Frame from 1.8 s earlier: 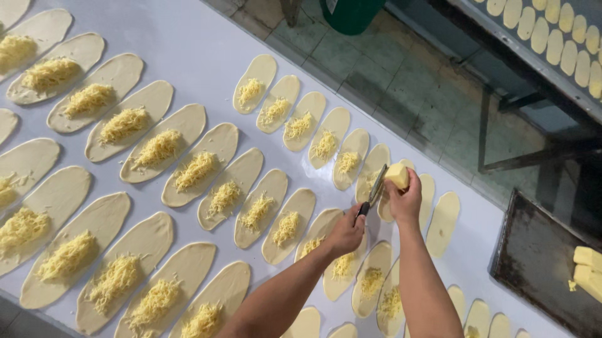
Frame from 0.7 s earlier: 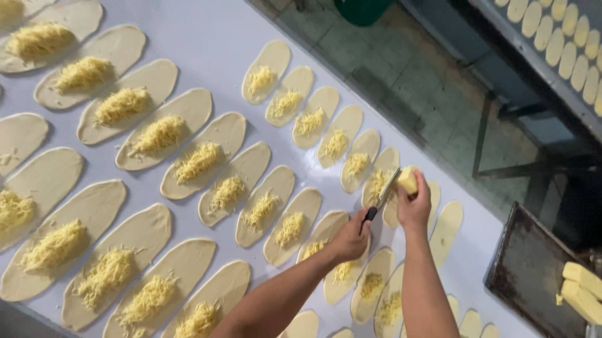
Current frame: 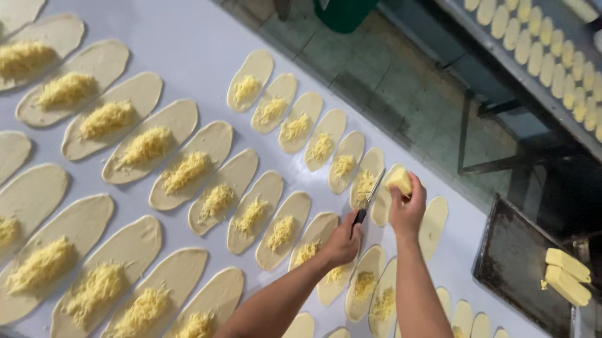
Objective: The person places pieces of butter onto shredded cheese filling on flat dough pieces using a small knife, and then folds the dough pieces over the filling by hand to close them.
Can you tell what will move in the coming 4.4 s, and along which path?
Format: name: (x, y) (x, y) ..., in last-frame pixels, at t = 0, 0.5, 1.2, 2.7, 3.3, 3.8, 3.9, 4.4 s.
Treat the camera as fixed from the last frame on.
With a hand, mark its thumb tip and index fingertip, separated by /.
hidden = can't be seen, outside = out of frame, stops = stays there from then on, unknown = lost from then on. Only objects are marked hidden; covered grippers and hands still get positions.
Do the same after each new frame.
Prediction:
black-handled metal hand grater: (370, 200) (397, 199) (393, 211) (400, 211) (411, 226) (413, 229) (411, 226) (415, 229)
small yellow chunk of cheese or butter: (399, 181) (418, 212) (409, 207) (418, 216) (429, 218) (433, 216) (419, 231) (430, 220)
left hand: (362, 221)/(362, 206) (388, 221)/(388, 205) (385, 231)/(386, 216) (394, 236)/(393, 221) (407, 247)/(408, 235) stops
right hand: (394, 188)/(409, 176) (407, 211)/(419, 197) (398, 204)/(410, 192) (421, 209)/(429, 201) (411, 217)/(430, 199) (415, 220)/(429, 205) (411, 223)/(422, 206) (420, 221)/(431, 208)

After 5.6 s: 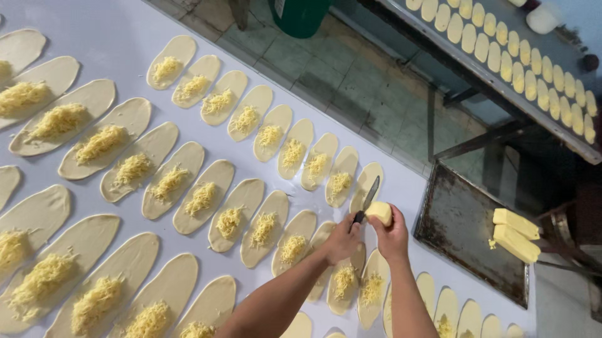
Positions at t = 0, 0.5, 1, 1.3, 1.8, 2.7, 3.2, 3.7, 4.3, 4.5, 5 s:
black-handled metal hand grater: (367, 201) (364, 208) (367, 209) (367, 208) (367, 210) (354, 205) (352, 198) (353, 199) (346, 201) stops
small yellow chunk of cheese or butter: (379, 212) (380, 203) (388, 192) (384, 196) (407, 211) (395, 222) stops
left hand: (361, 220)/(365, 212) (358, 229)/(362, 220) (360, 228)/(361, 217) (361, 228)/(361, 218) (362, 230)/(364, 221) (354, 212)/(363, 217) (348, 209)/(356, 215) (344, 211)/(354, 216) (335, 217)/(345, 220) (334, 217)/(344, 219) (337, 221)/(344, 222)
right hand: (373, 211)/(385, 198) (373, 201)/(388, 187) (379, 198)/(395, 186) (376, 198)/(391, 185) (400, 206)/(417, 202) (378, 177)/(375, 168) (362, 198)/(363, 188) (357, 194)/(362, 190) (365, 188)/(366, 189) (360, 190)/(360, 190) (377, 203)/(396, 195)

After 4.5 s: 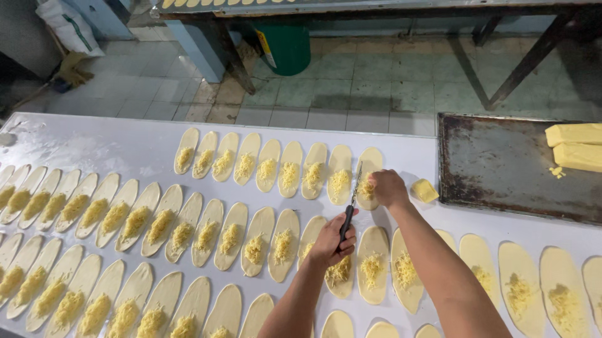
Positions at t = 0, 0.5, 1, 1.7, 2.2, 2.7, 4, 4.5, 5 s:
black-handled metal hand grater: (355, 194) (357, 197) (420, 186) (505, 158) hidden hidden hidden hidden hidden
small yellow chunk of cheese or butter: (424, 192) (424, 192) (487, 184) (510, 189) hidden hidden hidden hidden hidden
cheese-filled dough piece: (162, 221) (162, 221) (162, 221) (162, 221) (162, 221) (162, 221) (162, 221) (163, 231) (181, 242)
left hand: (343, 213)/(357, 212) (350, 216)/(361, 214) (422, 209)/(415, 202) (424, 248)/(417, 229) outside outside (193, 192)/(193, 184) (178, 225)/(183, 218) (184, 262)/(189, 261)
right hand: (365, 179)/(368, 178) (386, 183)/(402, 168) (495, 162)/(502, 170) (531, 206)/(538, 202) unknown

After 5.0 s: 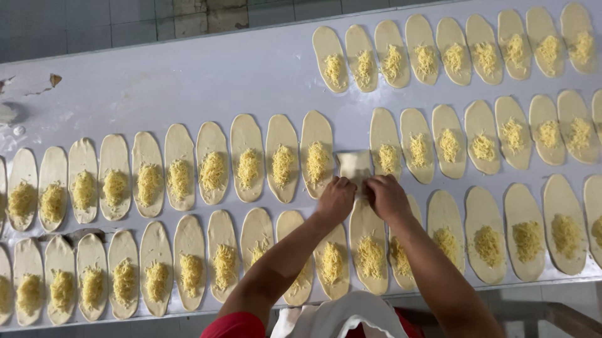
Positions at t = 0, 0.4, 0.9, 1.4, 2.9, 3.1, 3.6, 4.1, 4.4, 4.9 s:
cheese-filled dough piece: (317, 155) (317, 155) (317, 155) (317, 155) (315, 168) (315, 173) stops
left hand: (352, 192)/(354, 189) (348, 214)/(352, 195) (340, 202)/(344, 183) (340, 187)/(341, 173) (321, 147)/(319, 143) (318, 178)/(316, 175) (314, 210)/(315, 198) (308, 206)/(309, 185) (310, 214)/(313, 193) (309, 212)/(313, 193)
right hand: (368, 191)/(366, 183) (366, 209)/(364, 196) (371, 196)/(368, 181) (369, 186)/(367, 170) (335, 165)/(339, 144) (330, 179)/(331, 172) (329, 207)/(329, 196) (334, 203)/(331, 189) (331, 210)/(327, 193) (330, 210)/(327, 195)

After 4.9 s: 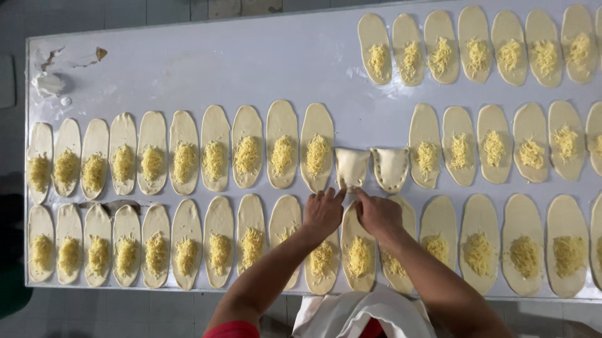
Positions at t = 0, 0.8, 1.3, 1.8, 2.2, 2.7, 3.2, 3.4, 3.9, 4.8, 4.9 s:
cheese-filled dough piece: (317, 147) (317, 147) (317, 147) (317, 147) (316, 154) (321, 165) (322, 168) (322, 168) (321, 169) (309, 167) (309, 167)
left hand: (337, 204)/(343, 185) (334, 186)/(337, 166) (335, 173)/(336, 155) (323, 132)/(312, 117) (313, 127)/(308, 123) (318, 181)/(320, 181) (318, 205)/(323, 186) (314, 196)/(319, 177) (312, 184)/(314, 168) (289, 107)/(286, 104) (292, 129)/(290, 127)
right hand: (359, 204)/(357, 188) (365, 185)/(366, 169) (368, 174)/(369, 159) (372, 164)/(370, 148) (340, 160)/(341, 139) (332, 183)/(331, 180) (337, 199)/(336, 187) (341, 193)/(341, 178) (342, 181)/(343, 167) (327, 161)/(330, 144) (311, 159)/(314, 141)

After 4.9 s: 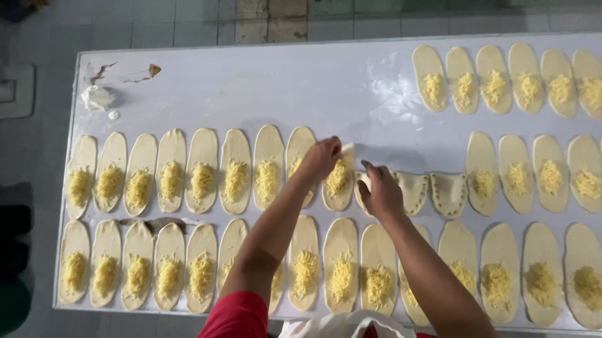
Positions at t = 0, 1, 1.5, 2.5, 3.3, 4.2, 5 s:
cheese-filled dough piece: (338, 178) (336, 189) (337, 190) (326, 187) stops
cheese-filled dough piece: (298, 160) (298, 160) (298, 160) (302, 180) (303, 189) (305, 189) (301, 188)
left hand: (342, 151)/(339, 150) (325, 216)/(329, 200) (321, 200)/(323, 188) (307, 159)/(305, 156) (297, 221)/(299, 204) (290, 196)/(292, 182) (271, 133)/(264, 128)
right hand: (361, 182)/(365, 164) (351, 213)/(349, 202) (356, 201)/(356, 190) (324, 180)/(328, 158) (317, 220)/(311, 204) (324, 198)/(321, 183) (317, 187)/(316, 176)

